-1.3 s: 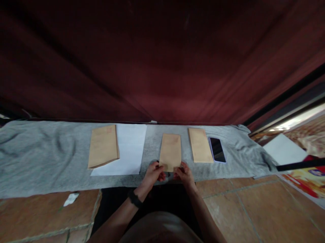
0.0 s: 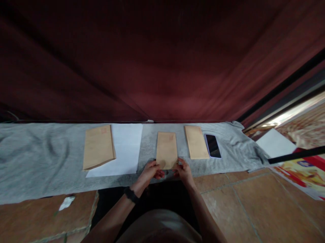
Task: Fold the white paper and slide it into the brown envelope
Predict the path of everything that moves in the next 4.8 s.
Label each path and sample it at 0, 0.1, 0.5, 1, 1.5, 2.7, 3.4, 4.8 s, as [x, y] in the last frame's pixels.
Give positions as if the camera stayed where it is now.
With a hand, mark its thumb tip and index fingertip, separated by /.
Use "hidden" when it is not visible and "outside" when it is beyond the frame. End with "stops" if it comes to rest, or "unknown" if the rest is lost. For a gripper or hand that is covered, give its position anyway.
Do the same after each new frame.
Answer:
brown envelope: [167, 151] [167, 150] [166, 149] [170, 146] [171, 149] [170, 151] [183, 143] [197, 142]
left hand: [165, 165]/[163, 167] [165, 165]/[162, 166] [163, 164]/[162, 165] [164, 159]/[168, 161] [171, 165]/[170, 156] [173, 179]/[176, 166] [168, 173]/[168, 161] [168, 173]/[169, 163]
right hand: [175, 163]/[175, 159] [176, 164]/[176, 159] [177, 170]/[173, 161] [175, 166]/[172, 163] [175, 167]/[177, 168] [179, 167]/[180, 167] [192, 160]/[192, 160] [209, 155]/[211, 152]

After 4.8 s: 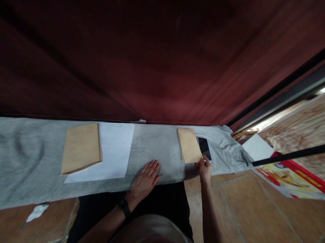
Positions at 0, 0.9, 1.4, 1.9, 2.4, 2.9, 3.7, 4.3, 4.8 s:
white paper sheet: [108, 151] [108, 151] [108, 151] [108, 151] [108, 151] [107, 152] [107, 150] [146, 161] [157, 160]
left hand: [159, 177]/[161, 166] [159, 177]/[160, 167] [160, 179]/[160, 168] [160, 180]/[159, 168] [129, 172]/[119, 160] [125, 179]/[120, 167] [126, 168]/[130, 163] [164, 181]/[166, 179] [139, 169]/[140, 160]
right hand: [201, 158]/[202, 155] [200, 158]/[201, 158] [198, 160]/[200, 159] [180, 164]/[179, 162] [170, 167]/[169, 164] [170, 167]/[169, 164] [170, 167]/[168, 164] [167, 165]/[165, 164] [175, 164]/[174, 161]

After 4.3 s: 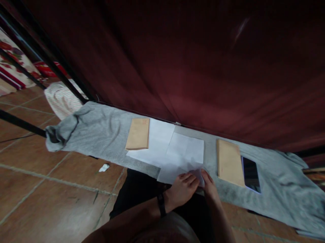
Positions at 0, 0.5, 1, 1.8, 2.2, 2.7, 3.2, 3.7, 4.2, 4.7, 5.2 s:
white paper sheet: [183, 160] [191, 163] [190, 162] [190, 161] [191, 158] stops
left hand: [198, 187]/[199, 185] [175, 165]/[176, 157] [163, 157]/[163, 151] [161, 153]/[158, 151] [184, 175]/[184, 160] [188, 184]/[193, 171] [185, 180]/[192, 175] [193, 166]/[195, 157] [188, 153]/[186, 143] [184, 157]/[184, 147] [183, 156]/[184, 146]
right hand: [202, 172]/[199, 170] [209, 175]/[208, 171] [208, 173]/[205, 169] [208, 171]/[206, 168] [208, 169]/[206, 164] [209, 168]/[209, 163] [208, 170]/[208, 162] [194, 171]/[192, 160] [194, 156]/[196, 148] [198, 155]/[202, 147] [186, 142]/[188, 137]

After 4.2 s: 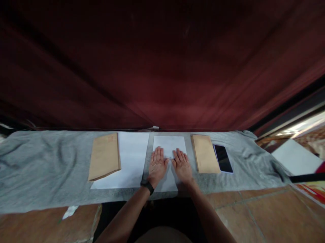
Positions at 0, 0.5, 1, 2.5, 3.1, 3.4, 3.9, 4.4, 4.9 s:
white paper sheet: [169, 161] [169, 161] [169, 161] [169, 161] [170, 168] [170, 168] [170, 163] [181, 148] [174, 152]
left hand: [167, 159]/[162, 149] [164, 166]/[162, 155] [162, 165]/[161, 154] [158, 191]/[163, 179] [153, 195]/[158, 191] [152, 181]/[154, 180] [155, 165]/[152, 172] [157, 164]/[157, 159] [156, 162]/[153, 167]
right hand: [173, 161]/[174, 152] [177, 158]/[179, 149] [163, 149]/[164, 142] [183, 192]/[182, 178] [190, 191]/[185, 186] [190, 182]/[187, 182] [187, 167]/[187, 172] [205, 156]/[204, 162] [195, 140]/[193, 138]

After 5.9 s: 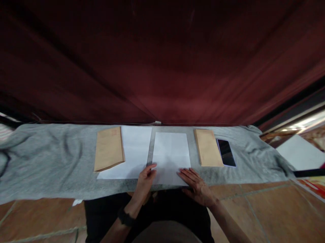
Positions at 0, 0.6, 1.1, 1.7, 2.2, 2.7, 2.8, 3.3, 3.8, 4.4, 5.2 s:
white paper sheet: [171, 157] [171, 160] [170, 160] [171, 156] [170, 152] [170, 149] stops
left hand: [157, 170]/[156, 166] [151, 188]/[160, 177] [157, 180]/[158, 180] [156, 162]/[154, 167] [155, 156]/[153, 158] [156, 149]/[154, 150] [156, 148]/[154, 149] [156, 143]/[153, 145] [157, 143]/[154, 144] [156, 143]/[153, 143] [166, 145]/[162, 138]
right hand: [185, 190]/[179, 175] [187, 184]/[182, 181] [188, 177]/[184, 175] [187, 161]/[187, 164] [185, 154]/[188, 157] [184, 148]/[188, 150] [184, 146]/[188, 148] [184, 142]/[188, 144] [183, 143]/[187, 138] [168, 149]/[169, 141] [179, 144]/[182, 137]

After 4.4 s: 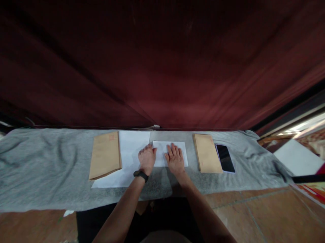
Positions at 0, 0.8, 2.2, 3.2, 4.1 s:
white paper sheet: [169, 154] [170, 154] [170, 165] stops
left hand: [155, 148]/[151, 148] [165, 151]/[161, 143] [169, 171]/[166, 160] [166, 168]/[167, 156] [172, 163]/[170, 153]
right hand: [167, 155]/[168, 146] [178, 149]/[181, 142] [188, 171]/[189, 174] [166, 161]/[164, 154] [178, 161]/[183, 152]

